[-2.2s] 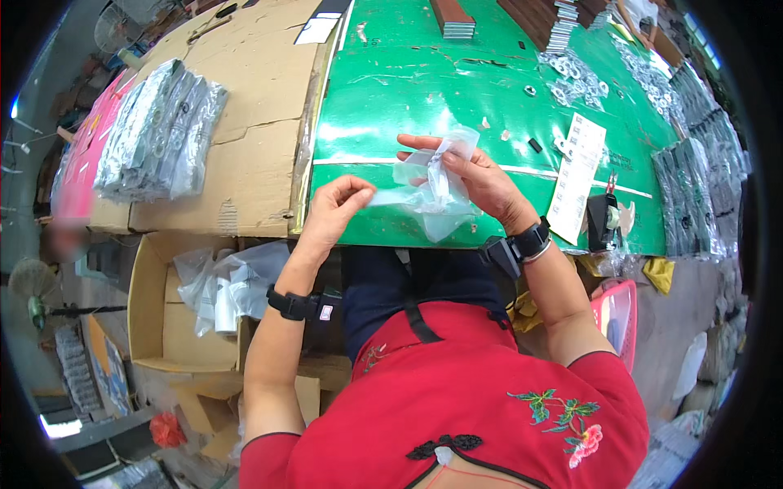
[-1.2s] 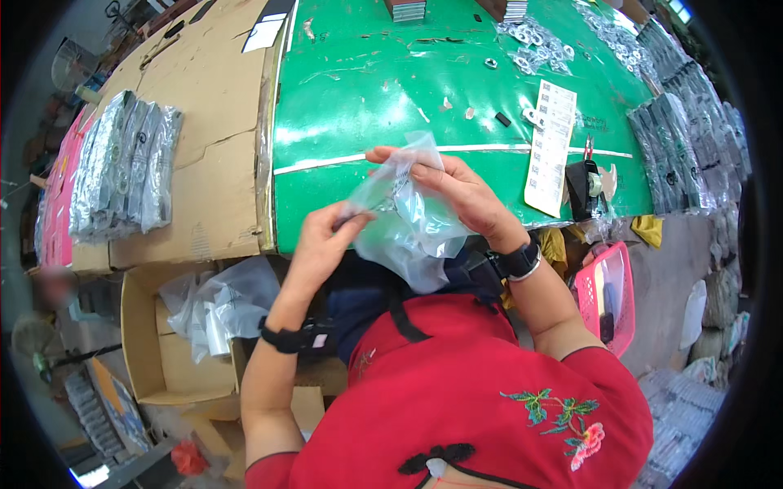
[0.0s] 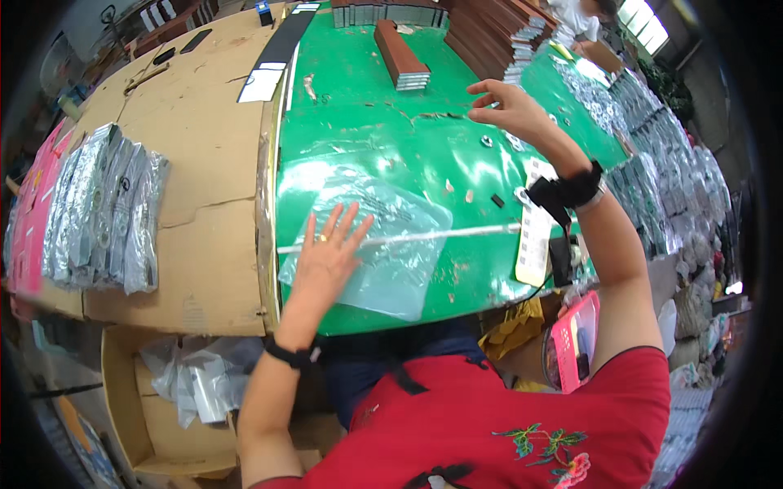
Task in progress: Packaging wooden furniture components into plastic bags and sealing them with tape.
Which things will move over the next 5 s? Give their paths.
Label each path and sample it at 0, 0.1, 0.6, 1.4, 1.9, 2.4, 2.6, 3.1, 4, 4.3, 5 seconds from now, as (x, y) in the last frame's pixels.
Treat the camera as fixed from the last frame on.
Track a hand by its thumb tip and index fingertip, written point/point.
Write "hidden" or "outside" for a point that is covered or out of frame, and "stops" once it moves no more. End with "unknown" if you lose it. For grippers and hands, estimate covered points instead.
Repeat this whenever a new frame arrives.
small frosted plastic sheet: (369, 244) (374, 244) (370, 248) (365, 254) (355, 237) (360, 231) (363, 235) (365, 230) (370, 280) stops
stack of brown wooden pieces: (400, 55) (400, 55) (398, 54) (427, 153) (353, 266) (355, 260) (355, 267) (355, 264) (370, 247) (363, 224) (357, 253)
left hand: (362, 266)/(372, 222) (375, 285)/(382, 241) unknown
right hand: (471, 115)/(473, 88) (445, 100)/(455, 68) (394, 80)/(420, 51) (478, 223)/(468, 151) (420, 278)/(386, 236) (428, 281)/(392, 225) (426, 284)/(386, 227) (426, 276)/(383, 230) (457, 280)/(429, 222) (446, 276)/(423, 213) (431, 276)/(409, 226)

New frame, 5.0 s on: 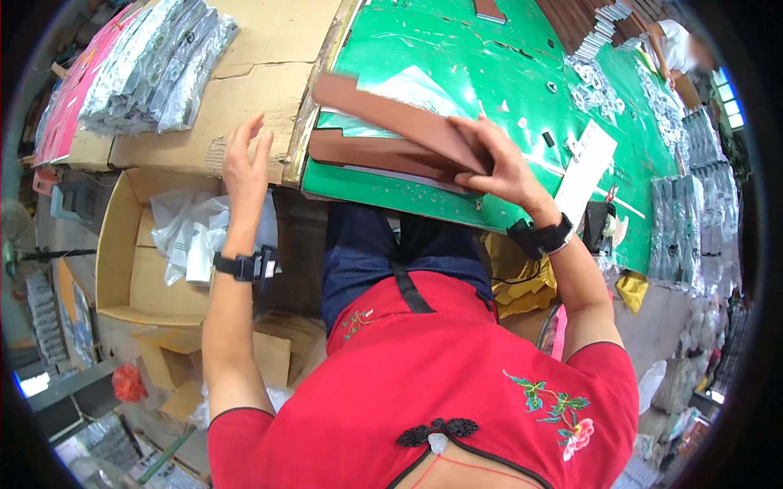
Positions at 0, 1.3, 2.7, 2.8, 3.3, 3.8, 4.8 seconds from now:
small frosted plastic sheet: (406, 93) (400, 175) (404, 153) (415, 149) stops
stack of brown wooden pieces: (398, 134) (396, 152) (420, 138) (428, 141) stops
left hand: (270, 132)/(261, 114) (382, 200)/(390, 189) (270, 171)/(266, 147) (326, 168)/(330, 142) (533, 233)/(556, 225) (533, 226)/(541, 224) (555, 213)/(550, 212)
right hand: (464, 178)/(456, 117) (455, 194)/(439, 141) (499, 186)/(513, 152) (542, 209)/(558, 187) (561, 246)/(559, 246) (558, 236)/(548, 238) (548, 240)/(549, 234)

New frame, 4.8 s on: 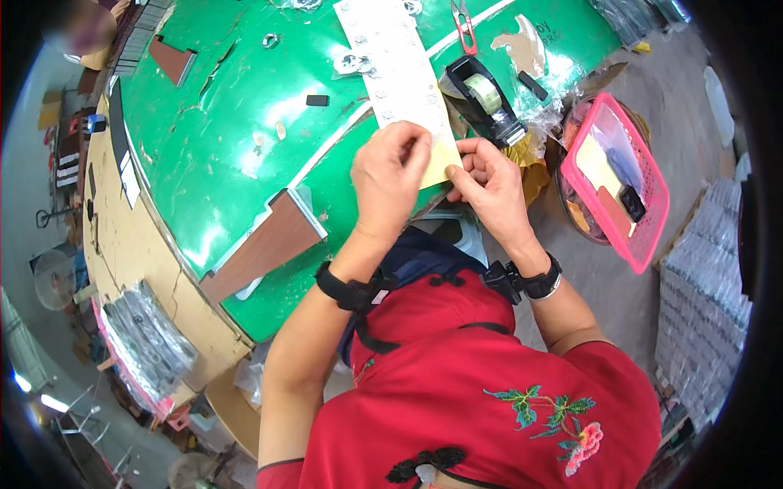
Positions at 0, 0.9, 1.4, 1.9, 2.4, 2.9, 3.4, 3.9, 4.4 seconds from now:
stack of brown wooden pieces: (264, 247) (264, 247) (264, 247) (255, 255) (247, 262) stops
white label sticker: (431, 142) (303, 305) (239, 268) (250, 251) (243, 260) stops
large clear plastic bag: hidden hidden hidden hidden hidden hidden (395, 440) (383, 443) (323, 431)
left hand: (423, 139)/(420, 142) (298, 311)/(274, 283) (231, 268)/(204, 244) (239, 265)/(208, 256) (244, 321)/(221, 316) (350, 432)/(346, 437) (406, 438)/(396, 443) (367, 438)/(364, 435) (326, 437)/(302, 450)
right hand: (450, 170)/(449, 155) (326, 270)/(327, 282) (252, 253)/(274, 244) (281, 221)/(275, 207) (294, 243)/(259, 227) (293, 307)/(285, 311) (299, 321)/(292, 326) (338, 369)/(330, 368) (315, 408)/(316, 405)

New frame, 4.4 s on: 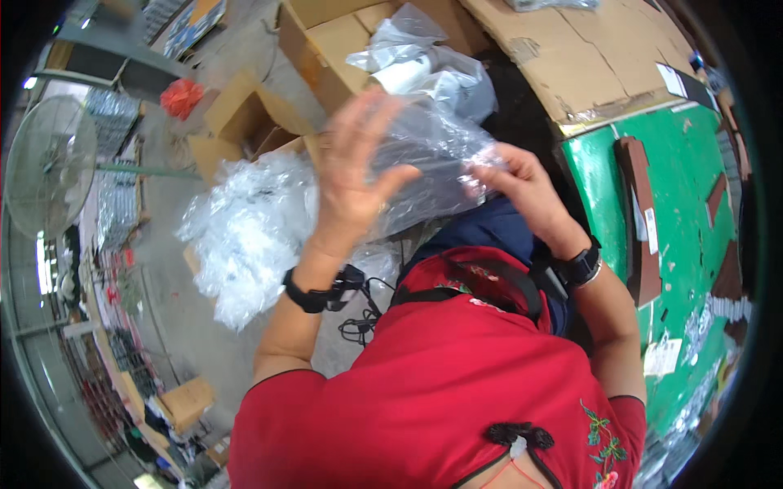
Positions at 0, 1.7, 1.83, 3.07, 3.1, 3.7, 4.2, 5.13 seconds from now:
small frosted plastic sheet: (639, 220) hidden hidden (626, 219) (626, 223) (625, 196) (597, 222) (673, 167)
stack of brown wooden pieces: (642, 220) (642, 220) (642, 220) (634, 216) (632, 219) (610, 216) (567, 226) (659, 192)
white label sticker: (651, 230) (651, 230) (651, 230) (645, 229) (644, 232) (613, 239) (576, 248) (668, 206)
large clear plastic bag: (422, 165) (548, 185) (548, 176) (553, 106) (552, 103) (519, 77) (551, 96) (679, 198)
left hand: (411, 166)/(393, 108) (448, 46)/(453, 50) (449, 32)/(453, 36) (549, 105)/(549, 96) (547, 101)/(547, 92) (530, 72)/(530, 68) (594, 167)/(609, 157) (586, 286)/(618, 293)
right hand: (479, 178)/(466, 172) (617, 274)/(606, 268) (616, 273)/(607, 265) (638, 253)/(654, 247) (633, 257)/(649, 251) (607, 268)/(641, 239) (569, 275)/(594, 243) (648, 215)/(645, 194)

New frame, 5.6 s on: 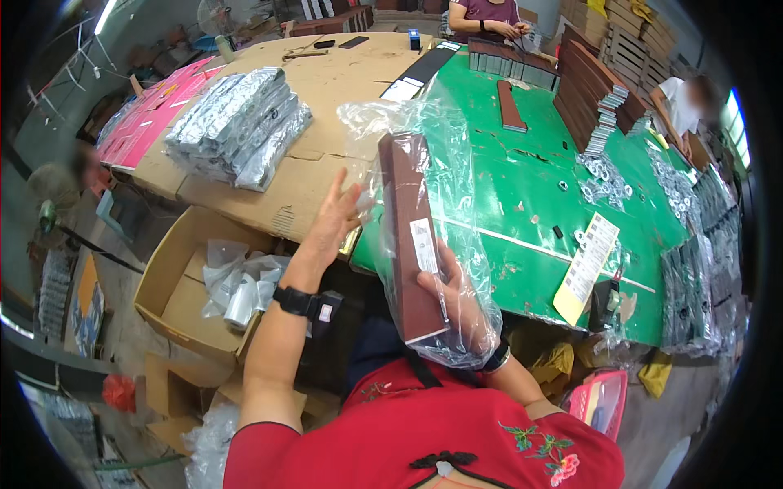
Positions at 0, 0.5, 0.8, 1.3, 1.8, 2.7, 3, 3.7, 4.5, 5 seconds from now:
stack of brown wooden pieces: (412, 235) (419, 238) (409, 250) (408, 254) (416, 260) (399, 219) (405, 231) (410, 229) (428, 236) (428, 236)
white label sticker: (423, 246) (432, 246) (422, 256) (422, 264) (431, 270) (406, 213) (415, 222) (420, 218) (433, 225) (433, 225)
large clear plastic bag: (425, 226) (436, 242) (428, 251) (427, 252) (434, 258) (429, 209) (433, 220) (443, 225) (459, 226) (458, 224)
left hand: (359, 187)/(345, 167) (422, 228)/(381, 182) (406, 200)/(400, 185) (411, 211)/(401, 193) (377, 213)/(382, 199) (358, 198)/(362, 198) (340, 224)/(356, 225) (416, 211)/(421, 197) (413, 219)/(416, 192) (414, 229)/(413, 198)
right hand: (418, 273)/(427, 240) (420, 277)/(429, 236) (421, 283)/(432, 246) (410, 302)/(426, 248) (422, 307)/(433, 254) (511, 243)/(542, 222) (508, 241)/(521, 231) (551, 246)/(552, 246) (524, 246)/(528, 248) (569, 204)/(585, 194)

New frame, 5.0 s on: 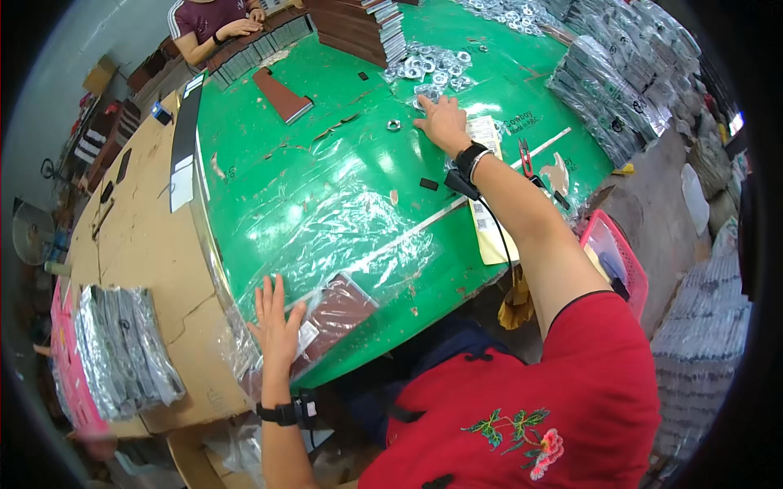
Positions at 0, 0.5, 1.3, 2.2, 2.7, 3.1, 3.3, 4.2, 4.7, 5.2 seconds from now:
stack of brown wooden pieces: (313, 326) (313, 326) (313, 326) (313, 326) (313, 326) (340, 322) (345, 318) (338, 319) (344, 309) (349, 306)
white label sticker: (305, 336) (305, 336) (305, 336) (305, 336) (305, 336) (316, 329) (321, 325) (340, 312) stops
large clear plastic bag: (333, 269) (333, 269) (324, 257) (321, 279) (324, 270) (339, 279) (344, 281) (335, 281) (339, 272) (353, 258)
small packet of metal rings: (428, 94) (409, 125) (388, 218) (291, 317) stops
left hand: (304, 305)/(278, 277) (292, 298)/(264, 274) (352, 215)/(351, 211) (288, 293)/(292, 281) (332, 262)/(327, 252) (358, 234)/(355, 227) (364, 239)/(363, 233) (359, 256)/(364, 236) stops
right hand: (418, 124)/(424, 100) (409, 125)/(410, 137) (373, 207)/(380, 214) (402, 210)/(390, 209) (408, 238)/(402, 210) (410, 278)/(366, 246) (419, 271)/(376, 238) (403, 281)/(381, 244) (398, 292)/(376, 255) (444, 209)/(454, 189)

